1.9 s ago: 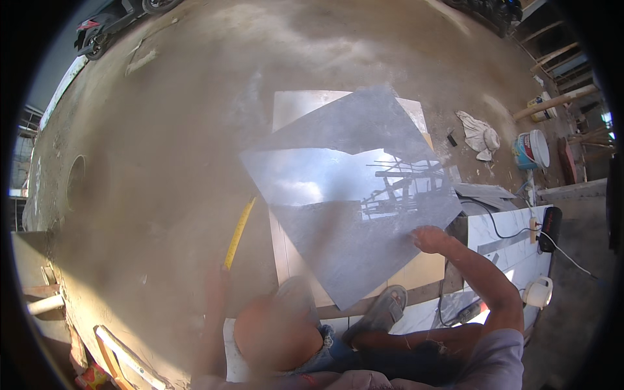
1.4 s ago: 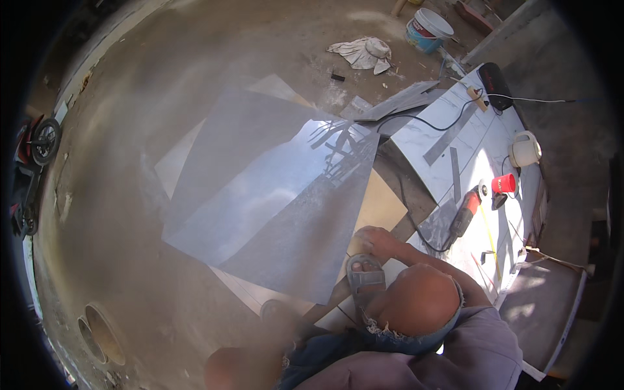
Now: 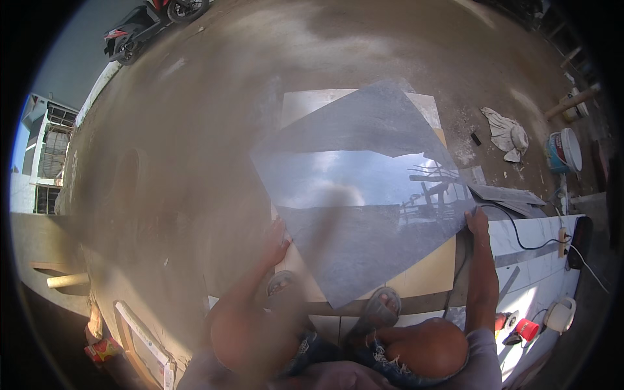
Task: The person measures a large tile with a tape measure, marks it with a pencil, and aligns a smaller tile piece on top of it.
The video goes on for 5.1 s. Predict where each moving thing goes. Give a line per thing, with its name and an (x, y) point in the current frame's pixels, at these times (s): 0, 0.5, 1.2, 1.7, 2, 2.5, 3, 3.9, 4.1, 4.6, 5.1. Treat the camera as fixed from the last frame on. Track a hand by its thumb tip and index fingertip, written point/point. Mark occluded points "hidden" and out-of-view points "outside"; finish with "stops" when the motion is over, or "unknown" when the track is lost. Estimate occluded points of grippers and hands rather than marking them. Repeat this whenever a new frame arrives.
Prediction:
large glossy gray square tile: (359, 190) (366, 188) (363, 186) (357, 192) (363, 186) (358, 183) (352, 182) (346, 182) (349, 180) stops
left hand: (289, 238)/(279, 218) (288, 231)/(281, 212) (280, 209)/(275, 191) (316, 303)/(320, 273) (308, 291)/(316, 269) (290, 275)/(300, 252) (261, 256)/(280, 235) (242, 228)/(247, 199) (245, 230)/(248, 200) (245, 223)/(247, 193) (245, 219)/(243, 191)
right hand: (466, 212)/(478, 206) (467, 215)/(479, 211) (458, 233)/(469, 234) (456, 231)/(469, 221) (456, 234)/(470, 226) (444, 241)/(457, 237) (423, 263)/(438, 260) (399, 274)/(412, 276) (399, 283)/(412, 278) (397, 284)/(410, 271) (396, 281)/(408, 268)

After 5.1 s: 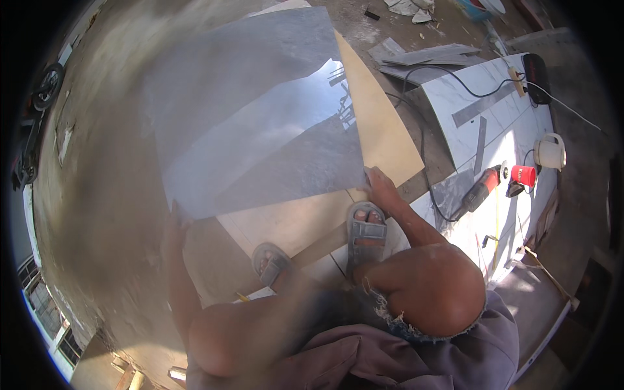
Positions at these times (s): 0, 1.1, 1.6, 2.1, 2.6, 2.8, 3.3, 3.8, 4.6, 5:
large glossy gray square tile: (258, 119) (255, 115) (255, 115) (251, 108) stops
red and black angle grinder: (483, 188) (483, 188) (483, 188) (483, 188) (495, 185) (497, 183) (505, 147) (508, 136) (497, 139) (497, 139)
long dusty gray rectangular tile: (450, 198) (450, 198) (450, 198) (450, 198) (450, 198) (450, 198) (450, 198) (450, 198) (493, 235) (488, 228)
left hand: (192, 222)/(174, 199) (178, 210)/(161, 195) (179, 207)/(160, 200) (305, 215)/(307, 191) (293, 219)/(297, 195) (290, 223)/(293, 196) (292, 223)/(292, 196) (289, 226)/(289, 198) (317, 193)/(323, 173) (418, 197)/(412, 183)
right hand: (362, 189)/(366, 170) (352, 197)/(356, 186) (350, 198)/(352, 194) (399, 222)/(401, 213) (468, 196)/(483, 205) (469, 187)/(486, 197) (480, 142)/(497, 158) (485, 131)/(503, 145) (453, 220)/(468, 217) (449, 252)/(460, 258)

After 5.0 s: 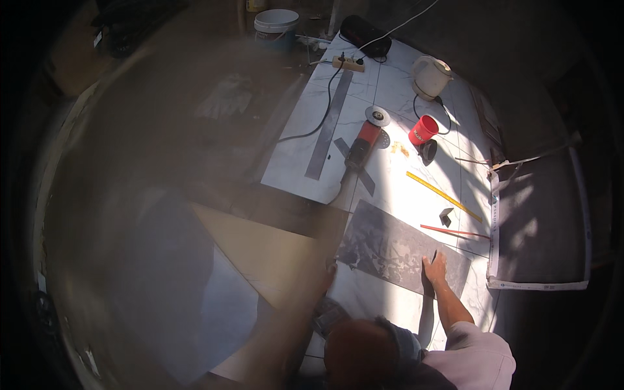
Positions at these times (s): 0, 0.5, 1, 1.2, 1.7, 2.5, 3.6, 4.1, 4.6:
long dusty gray rectangular tile: (400, 252) (405, 252) (398, 248) (393, 250) (295, 255) (244, 288) (216, 296) (207, 305) (197, 300)
left hand: (344, 265)/(334, 256) (355, 258)/(350, 256) (364, 255)/(356, 250) (360, 257)/(356, 245) (226, 270)/(226, 255) (186, 320)/(186, 313) (184, 316)/(178, 312) (193, 325)/(189, 327) (199, 319)/(192, 321)
right hand: (432, 261)/(447, 254) (448, 278)/(458, 283) (429, 251)/(441, 253) (434, 247)/(444, 249) (420, 241)/(425, 244) (338, 252)/(344, 257) (269, 315)/(265, 302) (274, 337)/(275, 334) (269, 324)/(276, 330)

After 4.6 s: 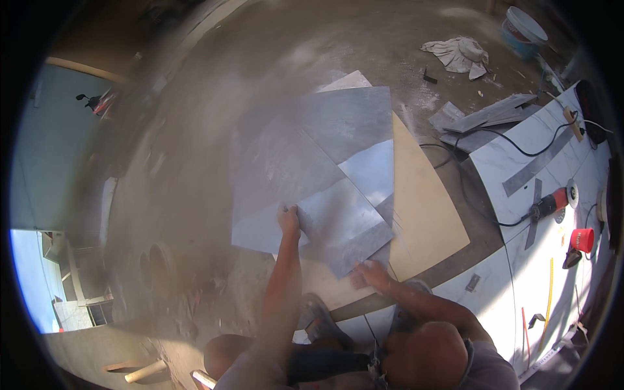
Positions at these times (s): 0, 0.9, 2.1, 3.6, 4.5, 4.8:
left hand: (296, 206)/(284, 202) (286, 200)/(273, 192) (289, 204)/(277, 193) (285, 204)/(276, 193) (291, 199)/(285, 193) (294, 207)/(287, 195)
right hand: (356, 262)/(354, 270) (339, 261)/(338, 260) (342, 251)/(342, 257) (342, 258)/(344, 256) (376, 230)/(378, 220) (371, 228)/(372, 213)

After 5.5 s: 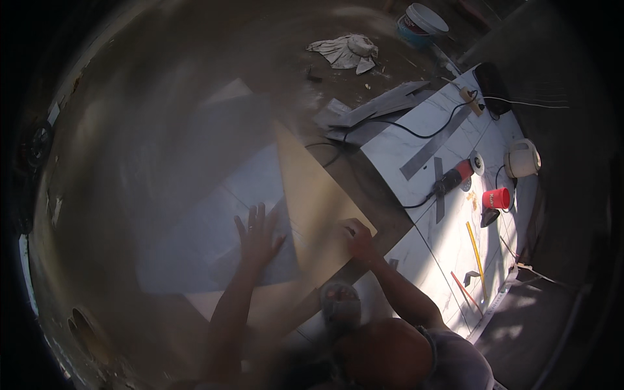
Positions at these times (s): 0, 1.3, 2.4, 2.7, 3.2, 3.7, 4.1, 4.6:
small gray tile piece with brown back: hidden (376, 123) (370, 123) (393, 116) (397, 212) (345, 255) (327, 238) (335, 237)
right hand: (342, 230)/(341, 223) (367, 138)/(367, 136) (399, 111)/(398, 108) (414, 103)/(411, 99) (466, 204)/(453, 193) (415, 241)/(397, 247) (384, 236)/(394, 205) (387, 233)/(402, 208)

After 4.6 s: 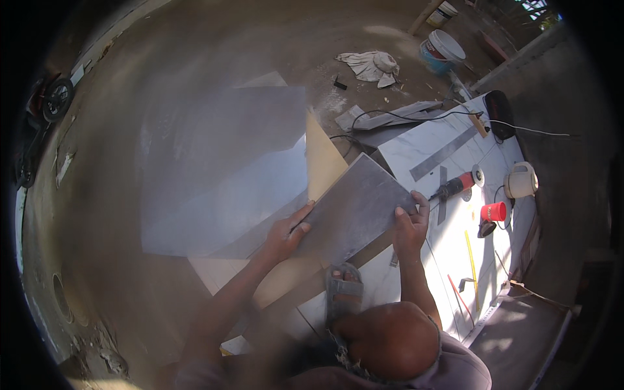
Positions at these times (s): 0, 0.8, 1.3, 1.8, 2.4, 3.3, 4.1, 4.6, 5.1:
small gray tile piece with brown back: (353, 210) (344, 232) (332, 252) (341, 247) (344, 245) (349, 241) (281, 266) (282, 261) (279, 261)
left hand: (311, 225)/(308, 202) (308, 213)/(304, 213) (289, 226)/(293, 222) (315, 227)/(325, 211) (330, 229)/(334, 198) (319, 194)/(318, 200) (242, 272)/(238, 269) (245, 266)/(240, 264) (244, 264)/(238, 264)
right hand: (399, 212)/(412, 193) (386, 220)/(384, 206) (369, 260)/(368, 250) (372, 255)/(364, 249) (358, 258)/(345, 262) (347, 270)/(332, 284) (311, 244)/(317, 230) stops

